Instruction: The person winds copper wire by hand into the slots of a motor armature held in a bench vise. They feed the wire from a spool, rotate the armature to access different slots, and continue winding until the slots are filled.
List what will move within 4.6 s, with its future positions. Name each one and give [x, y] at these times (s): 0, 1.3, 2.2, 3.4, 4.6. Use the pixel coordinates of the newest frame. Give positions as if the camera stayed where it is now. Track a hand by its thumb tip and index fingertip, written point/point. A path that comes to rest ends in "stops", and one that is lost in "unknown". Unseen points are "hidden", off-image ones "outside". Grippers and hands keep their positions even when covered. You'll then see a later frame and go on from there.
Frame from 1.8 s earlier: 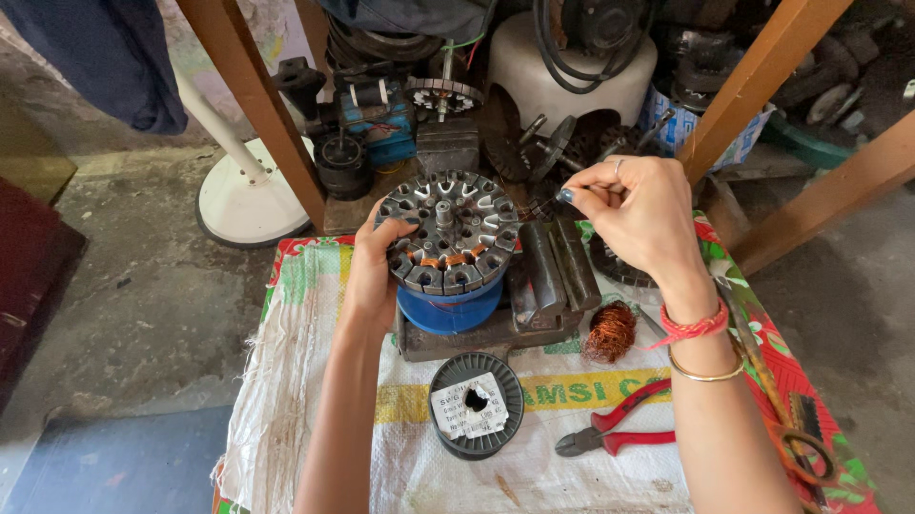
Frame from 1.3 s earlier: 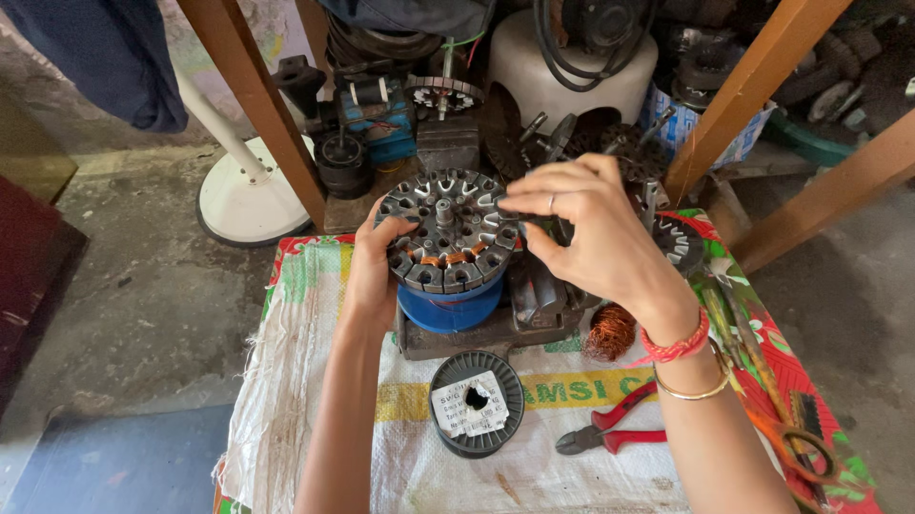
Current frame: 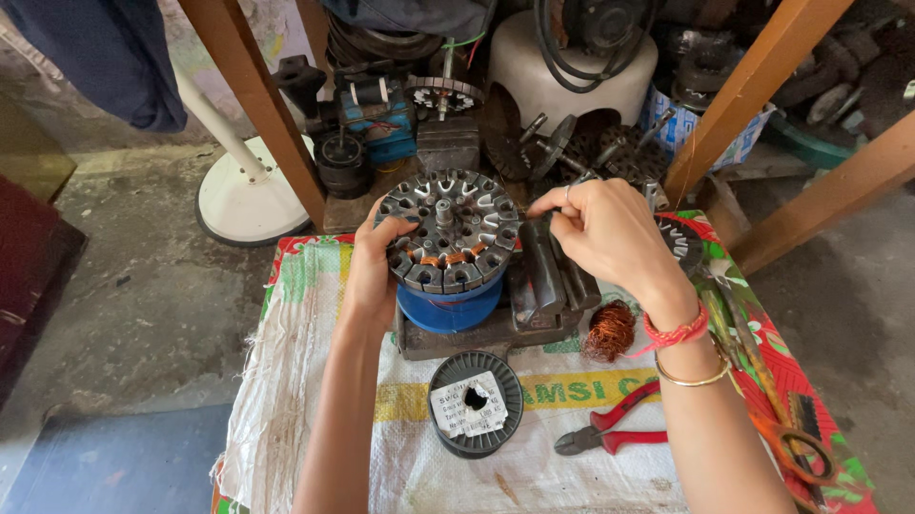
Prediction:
thin copper wire strand: [525, 214] [531, 210] [506, 218] [540, 200] hidden
right hand: [563, 220]/[537, 212] [561, 194]/[549, 202] [525, 231]/[514, 219] [565, 193]/[559, 184] [532, 221]/[471, 205]

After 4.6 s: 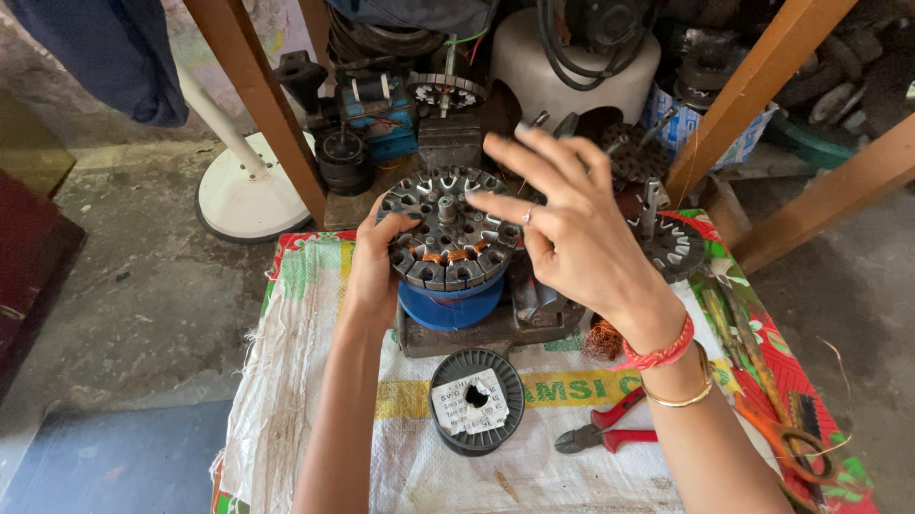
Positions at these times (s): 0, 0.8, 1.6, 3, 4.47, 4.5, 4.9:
thin copper wire strand: hidden [518, 261] [529, 205] [546, 197] [511, 239] [511, 238] [520, 254]
right hand: [534, 219]/[473, 202] [538, 274]/[531, 257] [549, 203]/[547, 189] [578, 182]/[575, 177] [522, 240]/[518, 226] [522, 243]/[518, 229] [531, 263]/[532, 249]

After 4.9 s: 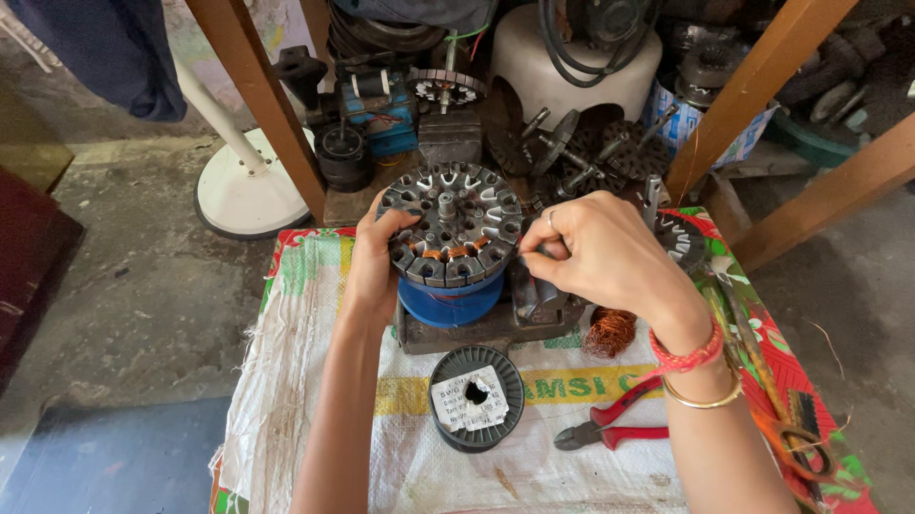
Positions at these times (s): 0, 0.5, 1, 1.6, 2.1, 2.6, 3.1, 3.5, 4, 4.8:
thin copper wire strand: [519, 251] [530, 216] [543, 186] [525, 202] [509, 215] [518, 243] [520, 245] [518, 244] [538, 201] [536, 202]
right hand: [530, 260]/[532, 246] [545, 223]/[538, 212] [571, 173]/[569, 166] [544, 202]/[519, 158] [522, 224]/[516, 214] [532, 248]/[524, 237] [532, 253]/[529, 240] [535, 253]/[520, 240] [565, 194]/[557, 183] [559, 193]/[553, 185]

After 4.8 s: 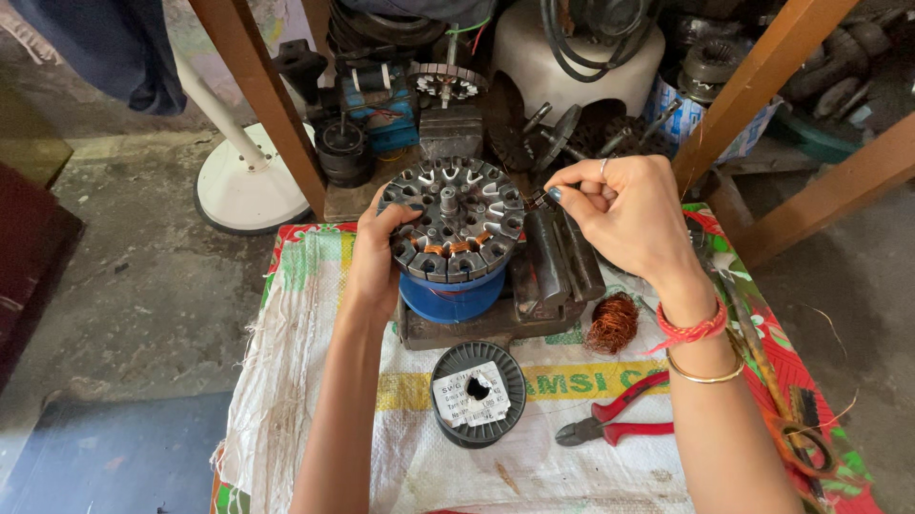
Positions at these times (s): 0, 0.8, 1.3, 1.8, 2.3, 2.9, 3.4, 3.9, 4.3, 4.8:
thin copper wire strand: [538, 198] [533, 208] [526, 209] [527, 208] [525, 207] [525, 207] [525, 205] [522, 205] [526, 229] [526, 225]
right hand: [561, 189]/[555, 181] [558, 225]/[542, 200] [534, 213]/[530, 201] [540, 215]/[539, 207] [546, 216]/[532, 200] [542, 217]/[527, 202] [539, 215]/[527, 201] [533, 214]/[523, 204] [542, 234]/[524, 223] [529, 229]/[512, 219]

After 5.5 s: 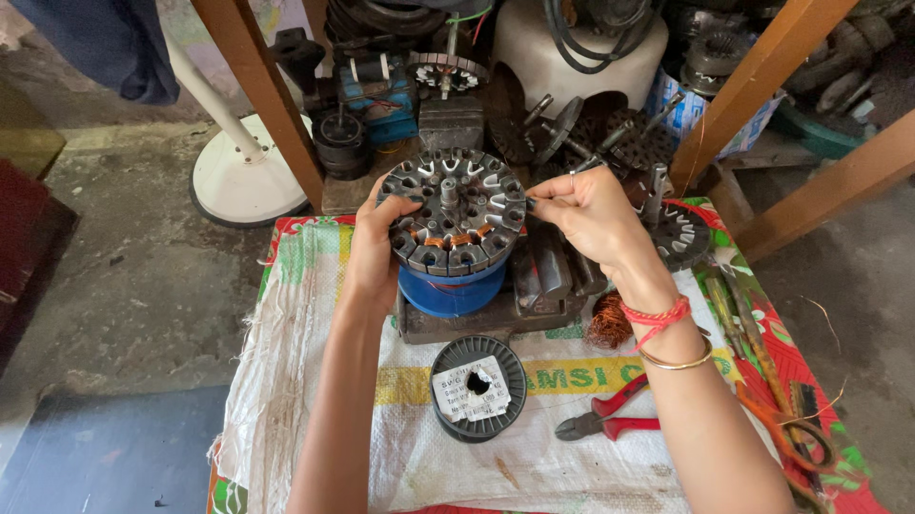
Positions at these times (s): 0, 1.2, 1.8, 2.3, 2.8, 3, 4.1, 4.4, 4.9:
thin copper wire strand: [528, 198] [531, 198] [537, 188] [510, 220] [521, 247] [513, 253] [516, 203] [546, 187] [540, 187]
left hand: [409, 203]/[417, 176] [409, 203]/[419, 176] [407, 201]/[416, 176] [408, 203]/[417, 177] [409, 201]/[416, 170] [408, 202]/[415, 167] [401, 194]/[397, 175] [488, 301]/[483, 240] [509, 393]/[529, 342]
right hand: [536, 209]/[523, 202] [548, 200]/[543, 192] [555, 185]/[543, 157] [519, 218]/[514, 208] [527, 248]/[527, 238] [522, 254]/[530, 261] [519, 204]/[551, 246] [568, 191]/[566, 171] [554, 200]/[557, 174]

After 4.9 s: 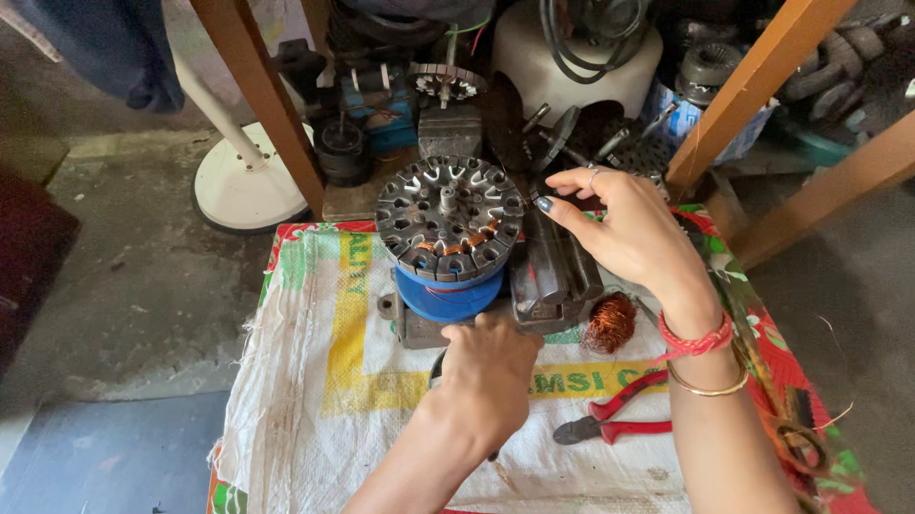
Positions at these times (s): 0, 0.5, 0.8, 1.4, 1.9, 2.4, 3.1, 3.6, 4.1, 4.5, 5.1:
dark gray spool of copper wire: [476, 395] [569, 375] [569, 196] [493, 137] [502, 180] [509, 216] [506, 194] [479, 210] [487, 165] [512, 207] [470, 195]
thin copper wire strand: [538, 194] [544, 177] [552, 178] [567, 178] [580, 179] [570, 187] [557, 198] [543, 211] [530, 224] [573, 201] hidden
left hand: [508, 398]/[528, 347] [542, 413]/[574, 318] [527, 252]/[499, 167] [498, 211]/[445, 151] [503, 243]/[498, 158] [450, 224]/[441, 137] [490, 222]/[446, 184] [401, 193]/[416, 120] [478, 201]/[418, 134] [484, 220]/[470, 147] [364, 179]/[402, 121]
right hand: [552, 207]/[555, 182] [571, 170]/[541, 170] [646, 135]/[574, 143] [697, 99]/[569, 131] [593, 184]/[582, 183] [560, 173]/[544, 170] [572, 201]/[558, 198] [531, 206]/[525, 212] [543, 231]/[533, 230] [586, 201]/[578, 202] [555, 190]/[546, 179]

